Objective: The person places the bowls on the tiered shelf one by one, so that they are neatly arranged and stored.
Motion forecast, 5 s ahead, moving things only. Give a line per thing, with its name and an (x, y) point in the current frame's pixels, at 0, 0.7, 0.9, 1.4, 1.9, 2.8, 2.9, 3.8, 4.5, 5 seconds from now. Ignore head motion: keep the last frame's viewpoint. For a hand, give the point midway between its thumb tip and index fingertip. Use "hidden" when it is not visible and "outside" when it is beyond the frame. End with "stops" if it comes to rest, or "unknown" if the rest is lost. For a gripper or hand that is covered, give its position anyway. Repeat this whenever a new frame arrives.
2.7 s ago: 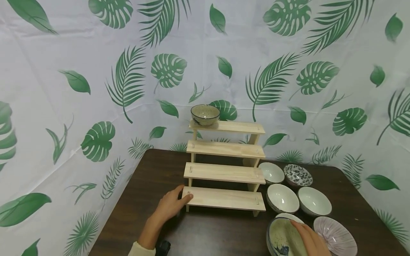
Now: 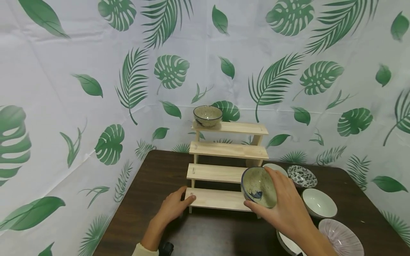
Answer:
beige bowl with dark blue rim: (260, 188) (255, 176) (255, 171) (256, 162) (257, 153) (259, 141) (259, 141) (259, 129) (258, 123) (255, 119)
right hand: (256, 183) (253, 171) (253, 166) (254, 156) (256, 148) (259, 136) (259, 135) (261, 123) (259, 117) (255, 113)

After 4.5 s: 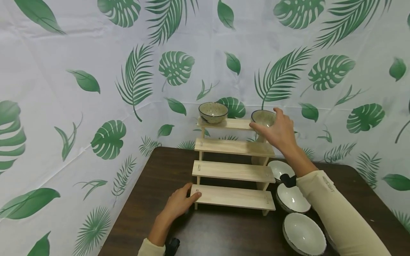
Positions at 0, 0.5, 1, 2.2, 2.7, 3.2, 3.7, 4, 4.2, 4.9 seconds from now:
beige bowl with dark blue rim: (265, 121) (261, 116) (256, 113) stops
right hand: (265, 115) (261, 110) (256, 106) (253, 107) (253, 108) (257, 109) (263, 112) (267, 115) (268, 117) (273, 126)

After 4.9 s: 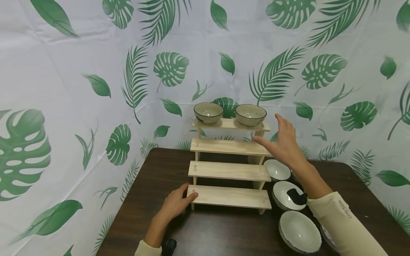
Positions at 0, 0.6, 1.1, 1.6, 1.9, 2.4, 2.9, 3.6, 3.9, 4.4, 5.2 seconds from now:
right hand: (267, 125) (272, 133) (275, 142) (279, 151) (280, 158) (282, 170) (283, 181) (291, 192) (298, 202) (312, 208) (334, 216)

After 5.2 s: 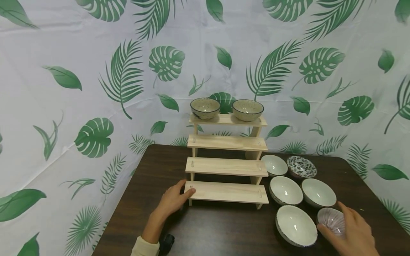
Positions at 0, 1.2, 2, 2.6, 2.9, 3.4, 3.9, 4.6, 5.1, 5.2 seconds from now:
purple striped bowl: (338, 227) (336, 227) (342, 223) (341, 219) (333, 215) (321, 214) (312, 211) (298, 210) (286, 204) (283, 203)
right hand: (331, 211) (333, 220) (343, 219) (340, 213) (332, 207) (321, 207) (311, 205) (295, 203) (283, 197) (281, 196)

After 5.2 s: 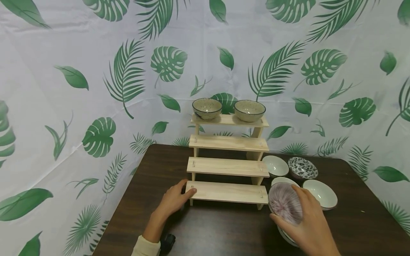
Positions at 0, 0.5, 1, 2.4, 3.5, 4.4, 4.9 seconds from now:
purple striped bowl: (286, 204) (275, 199) (268, 196) (251, 181) (238, 173) (226, 167) (218, 162)
right hand: (282, 197) (271, 195) (264, 191) (248, 177) (235, 168) (224, 164) (217, 159)

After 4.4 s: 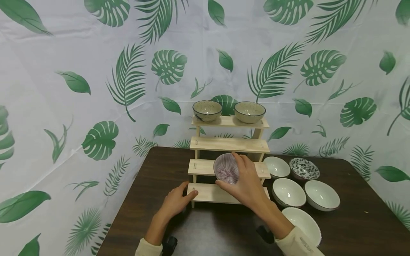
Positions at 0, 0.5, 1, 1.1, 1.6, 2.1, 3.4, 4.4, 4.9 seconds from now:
purple striped bowl: (228, 169) (220, 164) (216, 160) (215, 159) (211, 151) (207, 144) (204, 136) stops
right hand: (226, 166) (219, 161) (215, 157) (213, 155) (210, 148) (207, 140) (204, 136) (204, 134) (209, 136)

